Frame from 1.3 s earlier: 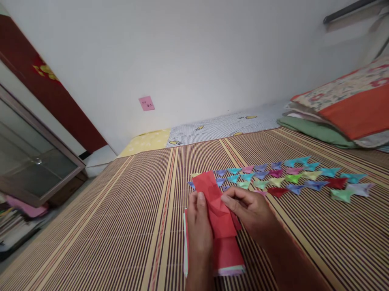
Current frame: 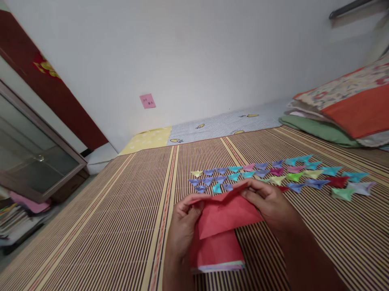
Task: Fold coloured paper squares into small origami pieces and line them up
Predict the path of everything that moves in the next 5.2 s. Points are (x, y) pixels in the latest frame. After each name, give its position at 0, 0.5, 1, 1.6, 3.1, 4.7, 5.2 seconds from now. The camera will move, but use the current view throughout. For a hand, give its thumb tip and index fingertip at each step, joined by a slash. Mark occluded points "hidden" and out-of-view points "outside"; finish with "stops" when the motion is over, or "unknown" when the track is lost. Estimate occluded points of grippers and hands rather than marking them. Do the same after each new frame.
red origami paper sheet: (225, 210) (231, 224) (224, 204) (215, 195) (217, 186) (196, 250) (206, 275)
left hand: (207, 203)/(209, 197) (221, 221)/(217, 214) (227, 214)/(220, 204) (188, 186)/(204, 192) (221, 197)/(216, 186) (200, 256)/(199, 259) (213, 289)/(211, 283)
right hand: (237, 191)/(235, 190) (236, 197)/(235, 204) (232, 190)/(236, 199) (232, 196)/(227, 199) (228, 197)/(220, 200) unknown

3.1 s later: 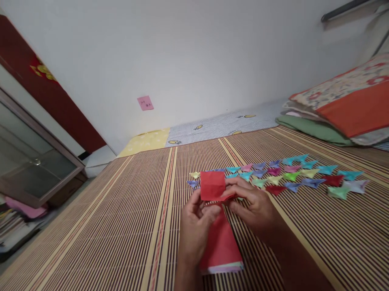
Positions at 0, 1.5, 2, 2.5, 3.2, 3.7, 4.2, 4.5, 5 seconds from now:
red origami paper sheet: (215, 188) (193, 252) (202, 278) (210, 224) (221, 189) (217, 195) (212, 193) (213, 189) (213, 193)
left hand: (218, 199)/(214, 187) (197, 259)/(197, 262) outside/(208, 286) (210, 233)/(213, 235) (222, 193)/(224, 194) (221, 191)/(223, 202) (210, 188)/(217, 208) (212, 188)/(217, 203) (213, 188)/(216, 202)

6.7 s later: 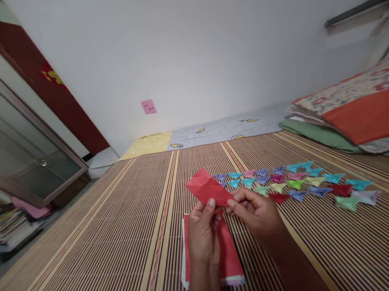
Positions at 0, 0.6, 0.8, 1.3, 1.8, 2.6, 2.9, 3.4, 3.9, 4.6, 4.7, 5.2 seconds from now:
red origami paper sheet: (208, 190) (214, 187) (224, 188) (247, 226) (217, 200) (218, 195) (220, 193) (216, 193) (228, 198) (230, 197) (225, 197) (235, 215)
left hand: (218, 198)/(214, 198) (216, 196)/(211, 198) (225, 198)/(221, 200) (231, 206)/(231, 208) (215, 198)/(215, 199) (223, 198)/(222, 204) (220, 196)/(219, 209) (220, 197)/(220, 205) (235, 207)/(234, 214) (228, 202)/(227, 204) (225, 202)/(222, 202) (229, 209)/(230, 211)
right hand: (228, 199)/(232, 209) (230, 198)/(228, 186) (232, 198)/(230, 201) (240, 204)/(236, 206) (232, 209)/(225, 212) (232, 197)/(238, 208) (233, 196)/(241, 210) (237, 194)/(242, 195) (233, 199)/(235, 206) (232, 197)/(236, 206) (231, 200)/(234, 208) (234, 200)/(234, 207)

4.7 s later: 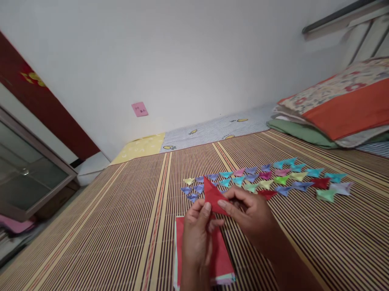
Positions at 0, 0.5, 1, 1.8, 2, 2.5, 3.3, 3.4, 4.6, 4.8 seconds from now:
red origami paper sheet: (214, 197) (224, 215) (221, 210) (220, 202) (216, 208) (215, 207) (223, 209) (226, 212) (210, 211) (210, 212)
left hand: (214, 202)/(212, 203) (218, 209)/(220, 211) (215, 206)/(216, 211) (218, 202)/(210, 190) (216, 203)/(207, 188) (212, 210)/(209, 193) (222, 209)/(211, 188) (223, 209)/(216, 191) (194, 200)/(206, 201) (196, 200)/(207, 203)
right hand: (220, 200)/(224, 208) (223, 200)/(222, 206) (226, 199)/(221, 201) (226, 192)/(220, 196) (225, 197)/(214, 196) (229, 194)/(218, 196) (223, 195)/(221, 199) (223, 195)/(222, 199) (225, 206)/(217, 199) (221, 209)/(216, 207)

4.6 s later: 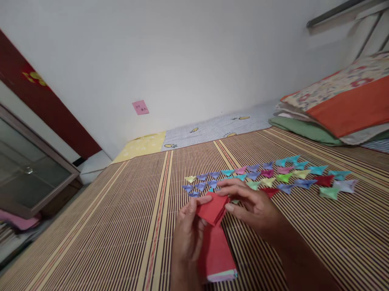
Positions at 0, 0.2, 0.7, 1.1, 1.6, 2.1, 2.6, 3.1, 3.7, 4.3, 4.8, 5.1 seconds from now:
red origami paper sheet: (212, 209) (212, 210) (213, 209) (211, 206) (211, 207) (212, 209) (210, 208) (218, 210) (232, 216) (217, 212) (221, 217) (222, 221)
left hand: (196, 197)/(208, 198) (198, 198)/(209, 200) (210, 206)/(208, 202) (212, 202)/(207, 201) (211, 199)/(202, 191) (214, 200)/(211, 206) (209, 199)/(208, 202) (220, 201)/(219, 210) (223, 205)/(226, 224) (220, 205)/(219, 203) (231, 212)/(228, 223) (218, 205)/(220, 226)
right hand: (227, 203)/(219, 197) (223, 207)/(218, 205) (219, 198)/(219, 205) (216, 197)/(221, 207) (217, 195)/(224, 207) (218, 197)/(224, 209) (217, 196)/(221, 201) (223, 196)/(221, 195) (225, 193)/(232, 205) (223, 199)/(231, 213) (220, 201)/(223, 211) (225, 206)/(231, 215)

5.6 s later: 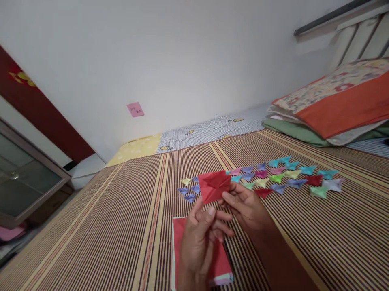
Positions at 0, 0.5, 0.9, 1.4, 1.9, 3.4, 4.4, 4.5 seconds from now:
red origami paper sheet: (215, 187) (218, 210) (209, 213) (207, 205) (209, 206) (207, 207) (213, 206) (213, 205)
left hand: (216, 205)/(212, 201) (189, 202)/(215, 203) (192, 202)/(209, 204) (199, 204)/(202, 193) (214, 207)/(216, 202) (215, 204)/(213, 208) (214, 203)/(213, 216) (213, 202)/(212, 214)
right hand: (222, 192)/(221, 192) (217, 203)/(215, 196) (221, 212)/(216, 211) (217, 208)/(217, 214) (219, 202)/(222, 211) (217, 201)/(221, 216) (218, 204)/(214, 192) (217, 203)/(213, 190)

